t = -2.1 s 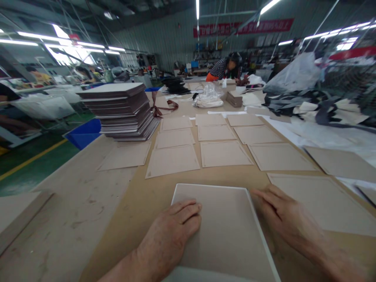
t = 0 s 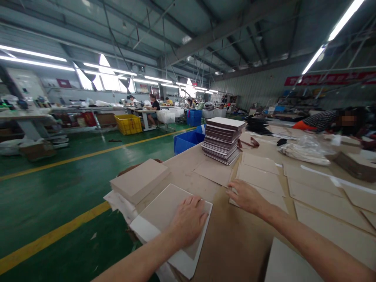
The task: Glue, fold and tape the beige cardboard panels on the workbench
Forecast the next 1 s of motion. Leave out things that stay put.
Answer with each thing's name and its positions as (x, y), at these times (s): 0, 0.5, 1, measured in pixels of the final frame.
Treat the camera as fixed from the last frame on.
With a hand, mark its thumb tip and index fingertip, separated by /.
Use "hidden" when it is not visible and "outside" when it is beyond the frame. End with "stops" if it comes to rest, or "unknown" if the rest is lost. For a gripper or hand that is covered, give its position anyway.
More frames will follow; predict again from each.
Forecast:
beige cardboard panel: (214, 172) (212, 170) (210, 164)
right hand: (227, 191)/(226, 190) (216, 184)/(216, 182) (213, 176)/(214, 174)

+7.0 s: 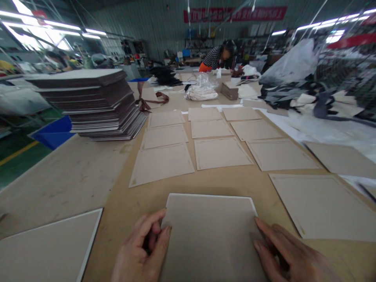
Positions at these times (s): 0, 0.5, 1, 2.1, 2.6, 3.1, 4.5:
beige cardboard panel: (210, 239) (211, 239) (211, 242) (221, 257) (223, 261) (222, 264) (222, 256)
left hand: (169, 228)/(168, 214) (169, 230)/(171, 214) (169, 227)/(163, 204) outside/(190, 247) outside/(191, 250) outside/(191, 250) outside/(190, 245)
right hand: (259, 241)/(254, 224) (259, 241)/(253, 220) (259, 243)/(252, 223) (251, 206)/(242, 195) unknown

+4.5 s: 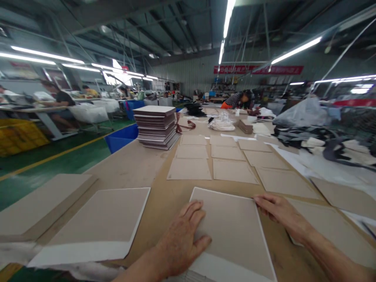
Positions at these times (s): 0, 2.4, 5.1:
beige cardboard panel: (228, 231) (154, 216) hidden
white backing sheet: (226, 270) outside hidden
left hand: (207, 240)/(207, 217) (94, 251)/(102, 226) unknown
right hand: (254, 197)/(252, 201) (168, 184)/(170, 179) unknown

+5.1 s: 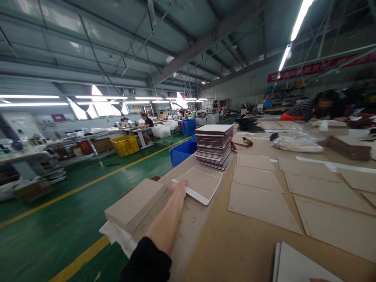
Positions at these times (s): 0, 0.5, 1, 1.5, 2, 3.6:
beige cardboard panel: (261, 205) (261, 205) (261, 205) (258, 201) (255, 200) outside

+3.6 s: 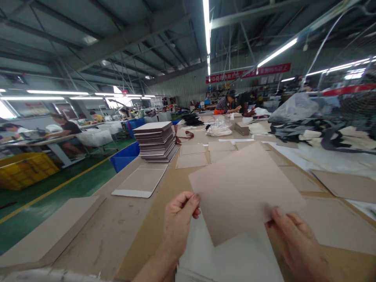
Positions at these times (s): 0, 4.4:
beige cardboard panel: (246, 192) (224, 230)
white backing sheet: (229, 257) (226, 200)
left hand: (198, 196)/(199, 206) (199, 208)/(200, 205)

